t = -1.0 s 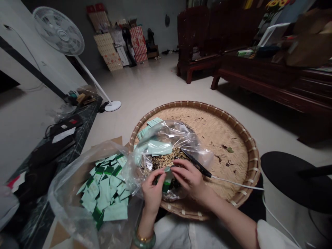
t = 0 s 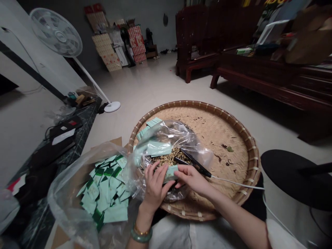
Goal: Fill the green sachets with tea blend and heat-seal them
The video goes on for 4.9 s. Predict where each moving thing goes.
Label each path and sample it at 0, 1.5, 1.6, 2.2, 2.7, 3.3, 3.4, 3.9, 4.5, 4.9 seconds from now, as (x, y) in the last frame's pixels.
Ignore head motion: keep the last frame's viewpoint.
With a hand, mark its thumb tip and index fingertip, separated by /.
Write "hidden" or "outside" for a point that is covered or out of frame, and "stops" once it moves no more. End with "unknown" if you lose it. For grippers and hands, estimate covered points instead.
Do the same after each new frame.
green tea sachet: (171, 174) (165, 177) (160, 176) (151, 175) (150, 174) (151, 173) (151, 173) (155, 172) (163, 170) (162, 170)
left hand: (171, 179)/(169, 165) (164, 180)/(164, 167) (161, 178)/(158, 167) (155, 178)/(149, 166) (154, 177)/(147, 166) (155, 177)/(149, 165) (155, 176)/(149, 165) (158, 175)/(152, 163) (167, 172)/(161, 161) (167, 172)/(159, 161)
right hand: (171, 173)/(168, 177) (183, 164)/(174, 167) (179, 168)/(173, 167) (164, 173)/(157, 162) (164, 176)/(158, 157) (164, 178)/(158, 162) (165, 175)/(158, 165) (173, 168)/(169, 162) (168, 170)/(157, 165) (173, 163)/(160, 158)

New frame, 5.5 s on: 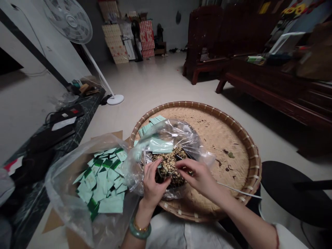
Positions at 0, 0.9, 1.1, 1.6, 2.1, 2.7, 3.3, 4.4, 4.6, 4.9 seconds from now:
green tea sachet: (163, 172) (175, 173) (175, 179) (173, 178) (169, 175) (172, 180) (172, 178) (170, 179) (170, 180) (164, 174)
black handheld heat sealer: (183, 161) hidden hidden hidden (191, 161) (184, 166) (184, 163) (185, 166) (185, 166) (190, 160)
left hand: (168, 173)/(162, 159) (174, 184)/(172, 180) (175, 177)/(175, 174) (179, 176)/(178, 175) (178, 177)/(174, 172) (181, 181)/(177, 176) (169, 171)/(174, 178) (168, 173)/(171, 181) (166, 172)/(171, 179) (161, 171)/(166, 176)
right hand: (177, 172)/(173, 168) (176, 156)/(181, 165) (174, 162)/(175, 167) (179, 158)/(176, 162) (190, 166)/(188, 151) (188, 171)/(179, 161) (187, 166)/(179, 160) (186, 169)/(179, 164) (187, 168)/(180, 163) (193, 165)/(188, 155)

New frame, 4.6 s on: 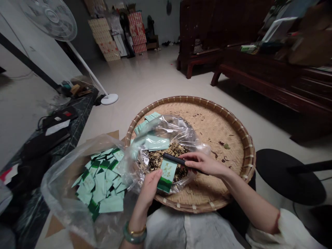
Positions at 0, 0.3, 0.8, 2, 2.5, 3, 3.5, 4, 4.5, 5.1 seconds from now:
green tea sachet: (167, 176) (160, 170) (172, 182) hidden hidden hidden hidden hidden hidden hidden
green tea sachet: hidden hidden hidden (158, 146) (169, 159) (170, 166) (169, 165) (168, 166) (167, 159) (167, 163)
black handheld heat sealer: (181, 161) (186, 154) (204, 168) stops
left hand: (163, 169)/(168, 175) (157, 168)/(163, 173) (170, 174)/(167, 189) (140, 141)/(130, 128) (169, 160)/(166, 154) (169, 166)/(167, 160) (169, 166)/(167, 161) (167, 166)/(166, 161) (157, 164)/(158, 162) (164, 170)/(164, 154)
right hand: (183, 163)/(176, 159) (190, 160)/(184, 150) (168, 160)/(176, 167) (162, 143)/(161, 145) (175, 156)/(168, 143) (176, 159)/(168, 154) (174, 158)/(169, 149) (173, 157)/(173, 158) (170, 160)/(170, 161) (166, 165)/(162, 167)

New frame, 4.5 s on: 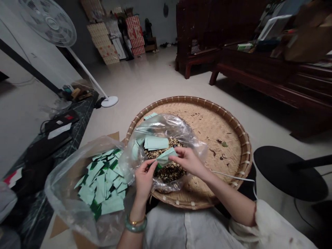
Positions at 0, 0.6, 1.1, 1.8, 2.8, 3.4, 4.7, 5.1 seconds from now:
green tea sachet: (165, 158) (165, 161) (159, 168) (153, 166) (155, 165) (160, 164) (157, 165) (165, 163)
black handheld heat sealer: (201, 166) (201, 166) (201, 166) (201, 166) (201, 166) (201, 166) (201, 166) (194, 162)
left hand: (156, 162)/(156, 161) (163, 169)/(162, 153) (162, 171)/(160, 160) (153, 171)/(151, 159) (155, 171)/(152, 158) (161, 168)/(161, 157) (162, 167)/(154, 155) (164, 172)/(162, 163)
right hand: (168, 158)/(168, 160) (164, 163)/(160, 166) (169, 160)/(161, 163) (168, 173)/(162, 163) (172, 164)/(167, 161) (171, 161)/(165, 161) (163, 169)/(159, 164) (171, 156)/(169, 147)

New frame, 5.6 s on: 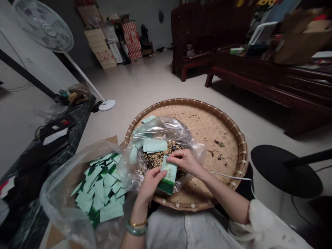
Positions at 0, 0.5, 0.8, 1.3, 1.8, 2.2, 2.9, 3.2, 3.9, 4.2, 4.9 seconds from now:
green tea sachet: (168, 174) (162, 170) (161, 170) (164, 174) (164, 170) (164, 172) (163, 171) (157, 165) (165, 171) (75, 205) (75, 205)
green tea sachet: hidden hidden hidden hidden hidden hidden hidden hidden hidden (149, 146) (159, 163)
black handheld heat sealer: (184, 158) (182, 157) (182, 156) (175, 160) (180, 160) (177, 160) (177, 159) (185, 157) hidden hidden (187, 161)
left hand: (168, 172)/(169, 170) (161, 167)/(161, 163) (160, 166)/(159, 164) (165, 169)/(164, 165) (166, 172)/(166, 171) (167, 172)/(166, 172) (166, 172)/(165, 172) (159, 168)/(159, 168) (165, 175)/(164, 173) (118, 179)/(122, 161) (157, 165)/(156, 163)
right hand: (168, 156)/(168, 160) (184, 164)/(179, 150) (183, 161)/(178, 150) (176, 163)/(169, 157) (178, 159)/(172, 156) (178, 161)/(172, 157) (177, 161)/(172, 156) (186, 161)/(181, 154) (166, 151)/(168, 158) (156, 152)/(154, 147) (161, 159)/(157, 149)

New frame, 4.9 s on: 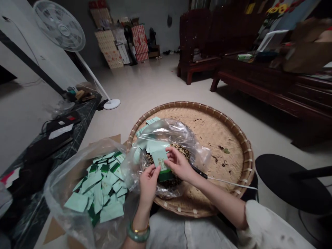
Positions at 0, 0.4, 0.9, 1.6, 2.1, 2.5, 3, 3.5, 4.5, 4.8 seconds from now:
green tea sachet: (162, 165) (167, 173) (166, 169) (167, 167) (165, 169) (155, 165) (152, 165) (152, 166) (154, 165) (156, 165)
left hand: (161, 166)/(160, 164) (166, 171)/(166, 171) (162, 170)/(162, 168) (155, 167)/(157, 160) (164, 173)/(164, 161) (156, 171)/(151, 160) (154, 170)/(148, 160) (155, 170)/(148, 160) (156, 170)/(149, 159) (157, 171)/(151, 159)
right hand: (165, 160)/(162, 150) (173, 163)/(164, 157) (175, 161)/(170, 163) (170, 165)/(170, 171) (168, 165)/(170, 174) (175, 173)/(169, 173) (167, 179)/(158, 160) (164, 178)/(157, 168) (169, 178)/(161, 174) (174, 168)/(169, 165)

